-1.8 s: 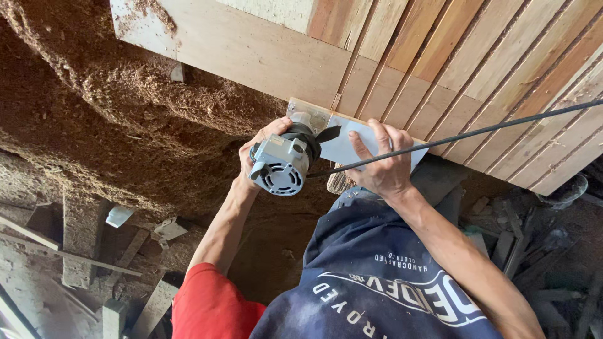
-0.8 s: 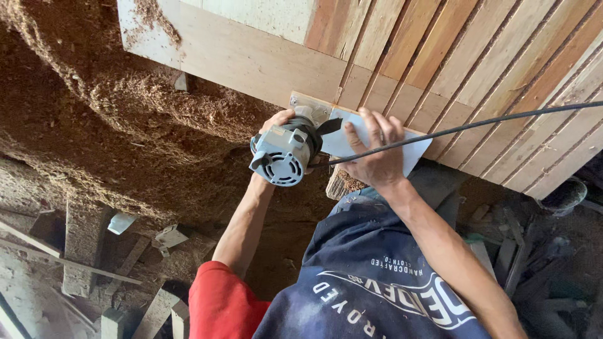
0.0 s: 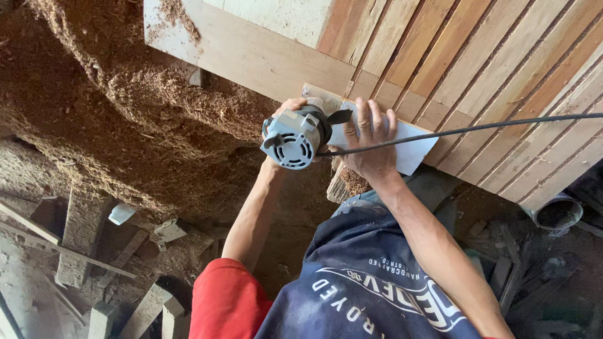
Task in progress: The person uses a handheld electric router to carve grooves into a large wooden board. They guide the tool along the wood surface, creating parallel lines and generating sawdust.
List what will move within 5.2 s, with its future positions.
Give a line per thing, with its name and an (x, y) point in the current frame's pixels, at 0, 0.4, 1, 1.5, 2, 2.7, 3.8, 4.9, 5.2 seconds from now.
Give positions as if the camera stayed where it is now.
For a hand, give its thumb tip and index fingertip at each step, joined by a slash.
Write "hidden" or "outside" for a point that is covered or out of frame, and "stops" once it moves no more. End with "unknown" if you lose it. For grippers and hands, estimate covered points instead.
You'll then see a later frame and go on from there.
electric router with white guide plate: (305, 134) (309, 122) (311, 106) (314, 97) (319, 84) (325, 68) (336, 32) outside outside
left hand: (323, 155)/(299, 107) (328, 136)/(306, 93) (327, 142)/(309, 77) (329, 134)/(312, 66) (339, 114)/(316, 54) (351, 91)/(333, 43) (365, 61)/outside (377, 17)/outside (386, 2)/outside
right hand: (328, 145)/(347, 112) (330, 137)/(353, 103) (335, 127)/(358, 90) (341, 118)/(363, 82) (344, 112)/(367, 72) (347, 103)/(372, 56) (359, 76)/(389, 22) (373, 50)/outside (379, 41)/outside

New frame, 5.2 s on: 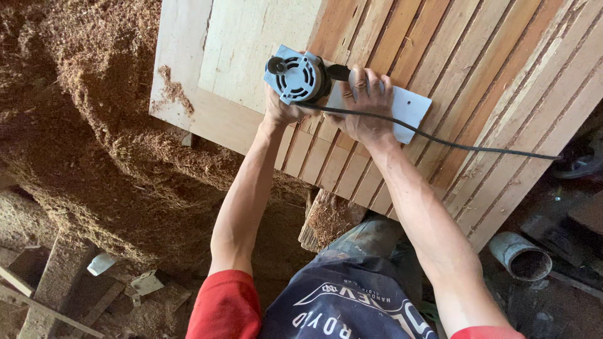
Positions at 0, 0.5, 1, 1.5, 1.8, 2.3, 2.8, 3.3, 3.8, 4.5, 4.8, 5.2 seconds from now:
electric router with white guide plate: (304, 78) (309, 65) (314, 51) (317, 39) (320, 32) (324, 17) (330, 3) outside outside outside outside outside
left hand: (325, 96)/(307, 61) (328, 84)/(313, 52) (335, 68)/(321, 42) (338, 58)/(322, 32) (341, 50)/(322, 23) (346, 37)/(328, 9) (352, 21)/outside (360, 5)/outside outside outside outside outside
right hand: (329, 118)/(345, 79) (333, 104)/(350, 67) (338, 96)/(355, 56) (344, 88)/(360, 44) (345, 82)/(361, 36) (350, 69)/(367, 23) (350, 53)/(372, 11) (356, 37)/outside (360, 24)/outside (366, 8)/outside (369, 5)/outside outside

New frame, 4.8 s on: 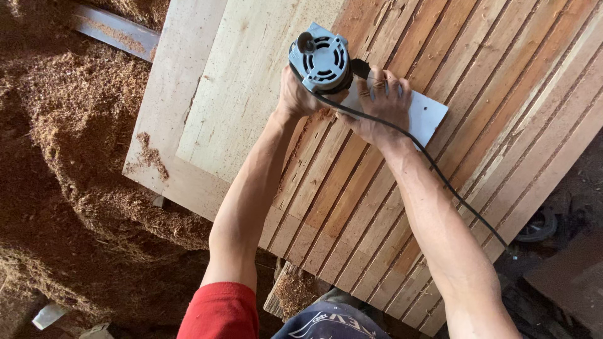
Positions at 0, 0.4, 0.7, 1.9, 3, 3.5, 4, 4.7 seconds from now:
electric router with white guide plate: (324, 66) (330, 54) (333, 48) (347, 14) outside outside outside outside
left hand: (344, 91)/(330, 66) (350, 79)/(335, 57) (352, 76)/(338, 51) (369, 44)/(354, 15) (384, 14)/outside outside outside outside
right hand: (339, 111)/(362, 77) (343, 104)/(366, 68) (347, 100)/(369, 63) (360, 73)/(383, 33) (372, 46)/(397, 5) (377, 35)/outside (385, 31)/outside (391, 15)/outside

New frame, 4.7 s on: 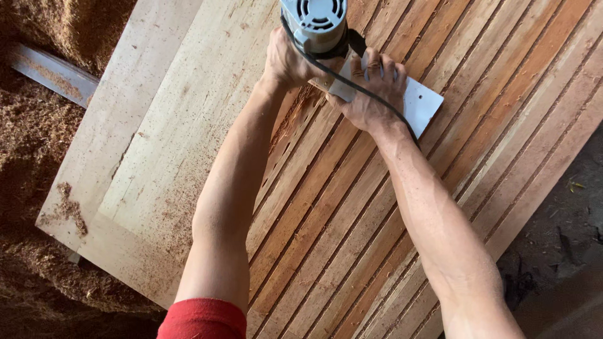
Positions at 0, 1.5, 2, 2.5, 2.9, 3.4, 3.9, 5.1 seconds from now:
electric router with white guide plate: (319, 28) (342, 18) (343, 40) (347, 20) (351, 2) outside outside outside
left hand: (340, 64)/(321, 29) (360, 182)/(365, 175) (441, 310)/(450, 290) (347, 95)/(329, 75) (354, 42)/(310, 5) (369, 17)/outside (377, 9)/outside outside
right hand: (330, 99)/(355, 55) (345, 78)/(369, 34) (349, 72)/(368, 31) unknown

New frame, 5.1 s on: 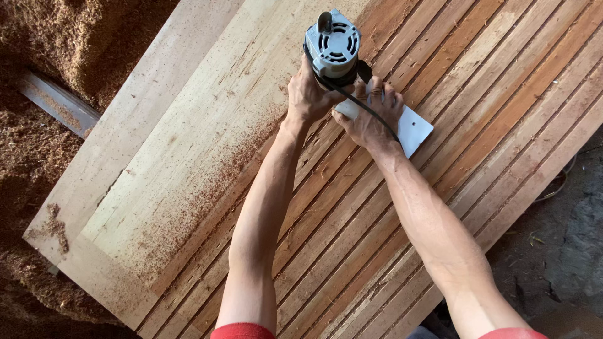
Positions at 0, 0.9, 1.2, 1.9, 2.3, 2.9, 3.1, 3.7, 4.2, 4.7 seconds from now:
electric router with white guide plate: (335, 53) (351, 35) (356, 26) (366, 12) (373, 3) outside outside outside outside outside
left hand: (351, 91)/(314, 45) (365, 74)/(328, 33) (371, 65)/(334, 23) (382, 49)/(347, 10) (390, 42)/(351, 1) (396, 31)/outside (399, 26)/outside (415, 7)/outside outside outside
right hand: (336, 115)/(361, 79) (348, 101)/(374, 62) (352, 94)/(379, 57) (363, 83)/(389, 46) (368, 75)/(396, 38) (375, 65)/(406, 26) (379, 61)/(409, 21) (389, 47)/(419, 9) (399, 32)/outside (407, 24)/outside

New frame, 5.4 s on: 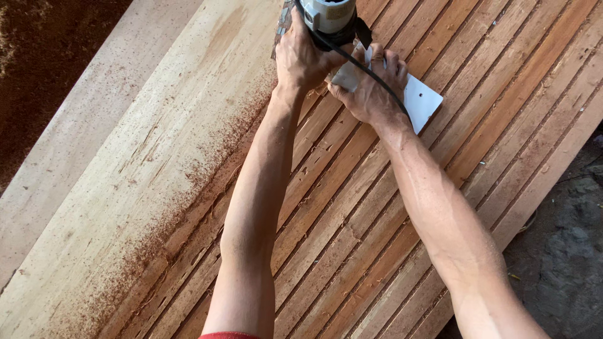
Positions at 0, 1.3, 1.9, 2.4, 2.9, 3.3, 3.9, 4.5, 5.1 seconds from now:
electric router with white guide plate: (330, 16) outside outside outside outside outside outside outside outside
left hand: (349, 47)/(307, 9) (381, 8)/outside outside outside outside outside outside outside outside
right hand: (331, 88)/(359, 47) (357, 53)/(385, 9) (369, 34)/outside (379, 23)/outside (383, 15)/outside (392, 4)/outside outside outside outside

